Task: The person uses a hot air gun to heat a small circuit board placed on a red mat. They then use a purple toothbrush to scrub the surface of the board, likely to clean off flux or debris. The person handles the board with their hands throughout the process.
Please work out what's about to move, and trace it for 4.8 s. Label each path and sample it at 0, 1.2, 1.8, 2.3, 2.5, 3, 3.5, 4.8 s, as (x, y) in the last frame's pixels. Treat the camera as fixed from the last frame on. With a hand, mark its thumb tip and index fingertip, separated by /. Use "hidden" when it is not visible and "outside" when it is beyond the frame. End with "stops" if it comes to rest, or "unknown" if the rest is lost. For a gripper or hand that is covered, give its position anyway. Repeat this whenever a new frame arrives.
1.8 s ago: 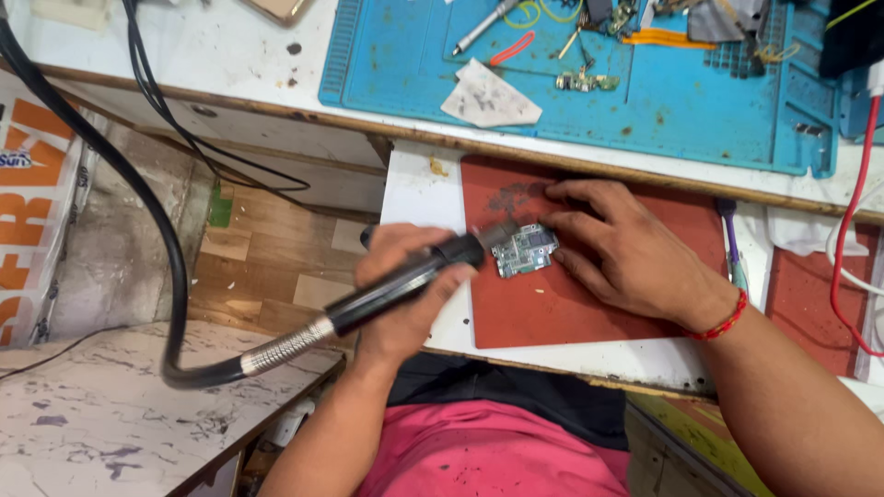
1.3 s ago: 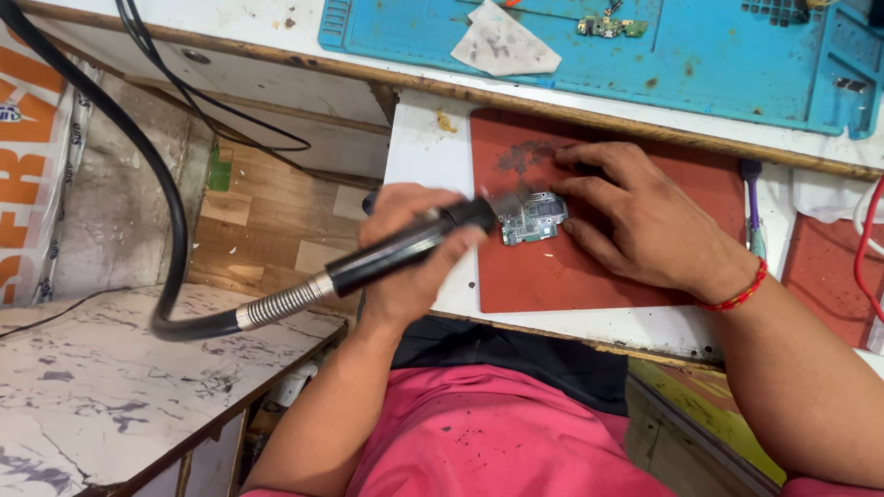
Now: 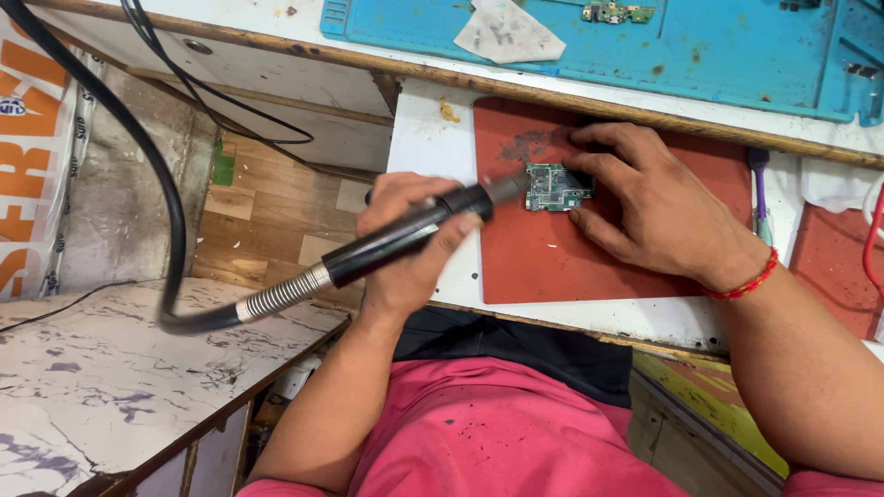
black hot air gun: (406, 235) (419, 245) (409, 229) (402, 229) (421, 237) (427, 242) (417, 241) (412, 234)
small green circuit board: (558, 188) (554, 190) (548, 190) (539, 203) (551, 199) (558, 196) (565, 193) (554, 199)
left hand: (475, 220)/(451, 192) (492, 245)/(472, 203) (479, 216)/(453, 184) (468, 211)/(447, 185) (491, 229)/(467, 194) (496, 240)/(479, 205) (491, 234)/(469, 205) (483, 224)/(459, 191)
right hand: (580, 219)/(571, 160) (581, 214)/(566, 158) (584, 197)/(572, 149) (581, 207)/(572, 170) (589, 207)/(580, 169) (585, 226)/(571, 163) (591, 218)/(579, 164) (585, 221)/(569, 167)

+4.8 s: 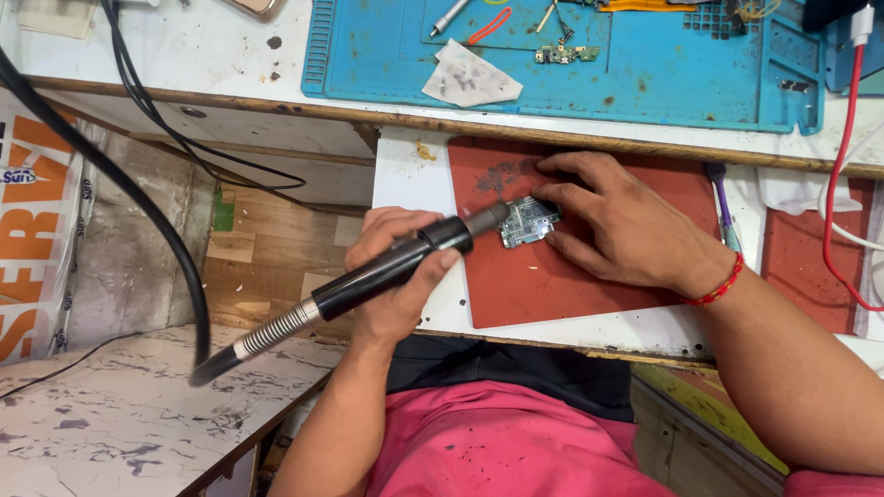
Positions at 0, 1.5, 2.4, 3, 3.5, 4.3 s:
small green circuit board: (528, 221) (536, 214) (547, 218) (543, 215) (539, 207) (535, 205)
left hand: (458, 252)/(434, 222) (462, 269)/(444, 242) (469, 265)/(444, 232) (466, 292)/(449, 247) (469, 273)/(441, 224) (466, 255)/(440, 228)
right hand: (559, 239)/(538, 190) (572, 224)/(556, 183) (569, 242)/(546, 192) (568, 242)/(544, 192) (561, 235)/(539, 181) (565, 226)/(542, 176)

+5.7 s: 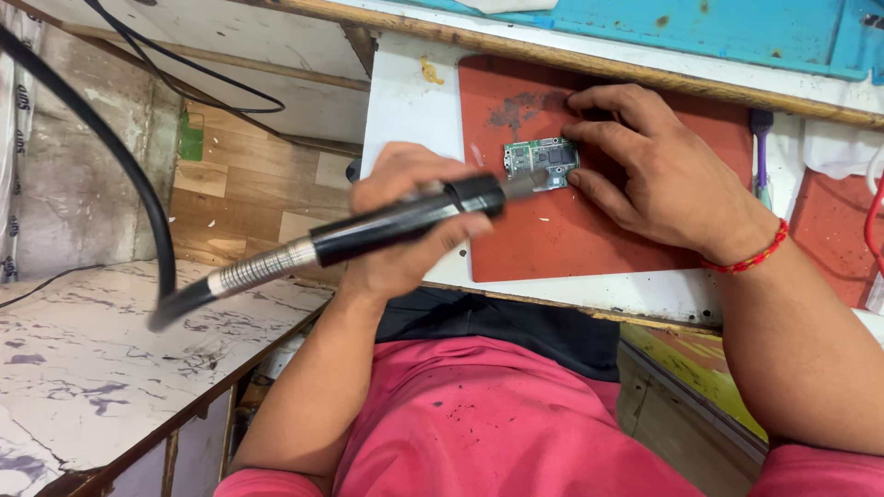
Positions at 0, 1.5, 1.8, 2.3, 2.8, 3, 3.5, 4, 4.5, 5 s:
black hot air gun: (406, 221) (408, 230) (408, 229) (402, 224) (400, 221) (408, 233) (409, 227) (398, 220) (384, 217) (396, 221)
small green circuit board: (541, 164) (558, 161) (559, 162) (559, 163) (560, 162) (561, 163) (560, 165) (561, 165) (560, 158) (542, 179)
left hand: (490, 229)/(472, 184) (489, 239)/(466, 188) (490, 230)/(468, 183) (484, 220)/(459, 182) (480, 209)/(455, 177) (489, 240)/(466, 186) (488, 227)/(465, 183) (477, 207)/(450, 174) (461, 199)/(433, 168) (476, 211)/(448, 178)
right hand: (577, 183)/(568, 130) (572, 195)/(562, 131) (576, 193)/(565, 132) (579, 191)/(563, 132) (580, 191)/(561, 132) (580, 194)/(561, 135) (580, 193)/(559, 134) (581, 194)/(562, 135) (606, 167)/(588, 116) (579, 184)/(568, 136)

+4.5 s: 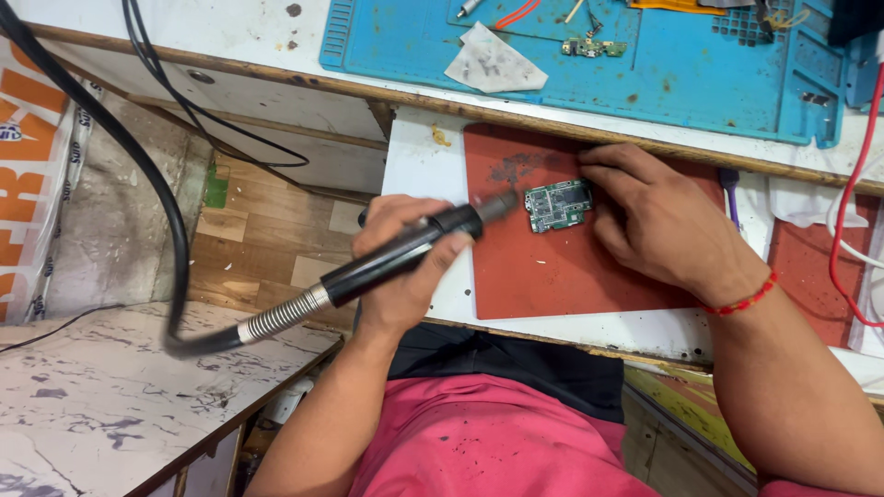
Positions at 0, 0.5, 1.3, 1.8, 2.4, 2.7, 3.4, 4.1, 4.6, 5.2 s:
black hot air gun: (401, 254) (411, 258) (407, 249) (403, 252) (433, 261) (423, 262) (431, 271) (424, 273) (427, 272) (422, 260)
small green circuit board: (558, 206) (542, 223) (539, 221) (540, 215) (557, 204) (555, 227) (564, 221) (554, 217) (560, 213) (558, 210)
left hand: (469, 240)/(445, 212) (482, 250)/(458, 221) (473, 232)/(451, 205) (468, 231)/(444, 206) (499, 257)/(480, 228) (487, 249)/(470, 221) (493, 267)/(479, 235) (496, 278)/(479, 237) (496, 274)/(480, 236) (491, 248)/(471, 224)
right hand: (599, 214)/(582, 170) (575, 229)/(564, 187) (571, 230)/(561, 186) (572, 227)/(563, 186) (604, 223)/(590, 182) (595, 238)/(582, 199) (583, 250)/(579, 196) (582, 244)/(568, 191) (583, 243)/(559, 189) (582, 238)/(557, 185)

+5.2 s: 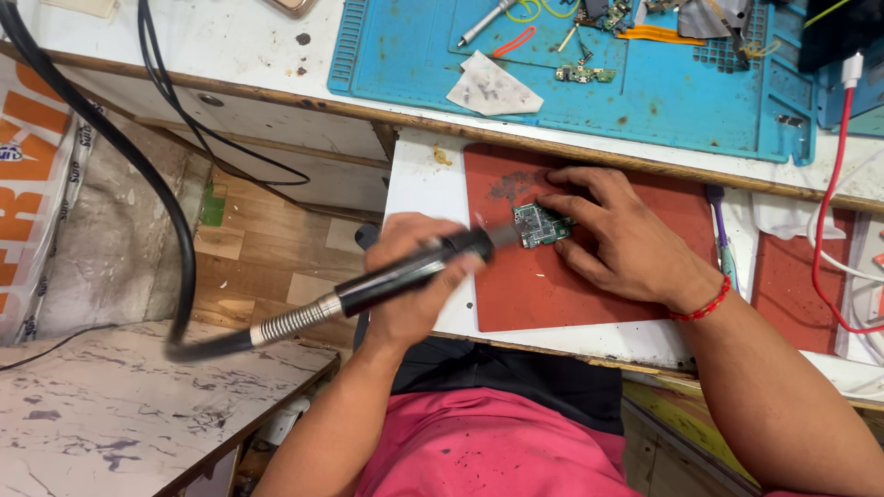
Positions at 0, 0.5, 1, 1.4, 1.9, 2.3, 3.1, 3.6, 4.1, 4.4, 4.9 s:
black hot air gun: (413, 272) (410, 271) (410, 273) (424, 283) (419, 285) (409, 268) (413, 280) (424, 287) (430, 287) (409, 285) (414, 269)
small green circuit board: (543, 222) (547, 226) (542, 227) (530, 232) (524, 234) (525, 239) (536, 225) (545, 227) (552, 229) (547, 236) (554, 227)
left hand: (479, 259)/(460, 237) (476, 258)/(453, 232) (477, 260)/(451, 233) (492, 291)/(471, 247) (485, 290)/(467, 247) (474, 257)/(449, 226) (480, 282)/(463, 249) (491, 298)/(471, 255) (497, 297)/(477, 251) (479, 281)/(454, 241) (483, 267)/(459, 235)
right hand: (566, 249)/(541, 198) (568, 250)/(546, 198) (580, 240)/(549, 195) (565, 243)/(548, 204) (559, 244)/(544, 203) (558, 245)/(543, 206) (561, 247)/(551, 197) (561, 252)/(549, 203) (570, 254)/(559, 201) (564, 260)/(555, 213) (569, 251)/(560, 203)

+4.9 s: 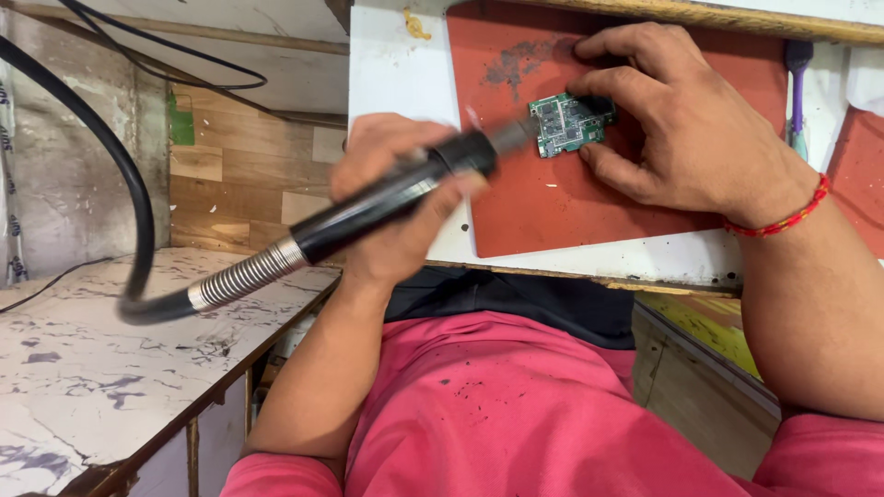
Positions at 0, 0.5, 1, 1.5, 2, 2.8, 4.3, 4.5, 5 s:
small green circuit board: (570, 121) (565, 115) (567, 119) (564, 119) (563, 122) (561, 114) (546, 125) stops
left hand: (481, 185)/(446, 146) (471, 178)/(436, 139) (474, 178)/(443, 147) (472, 176)/(435, 141) (464, 169)/(435, 140) (474, 179)/(440, 146) (478, 166)/(447, 128) (477, 155)/(443, 121) (474, 155)/(437, 125)
right hand: (590, 153)/(578, 86) (588, 148)/(571, 79) (588, 152)/(573, 82) (587, 151)/(569, 83) (587, 150)/(566, 84) (578, 152)/(560, 82) (587, 132)/(572, 76) (584, 139)/(570, 83) (584, 134)/(566, 80)

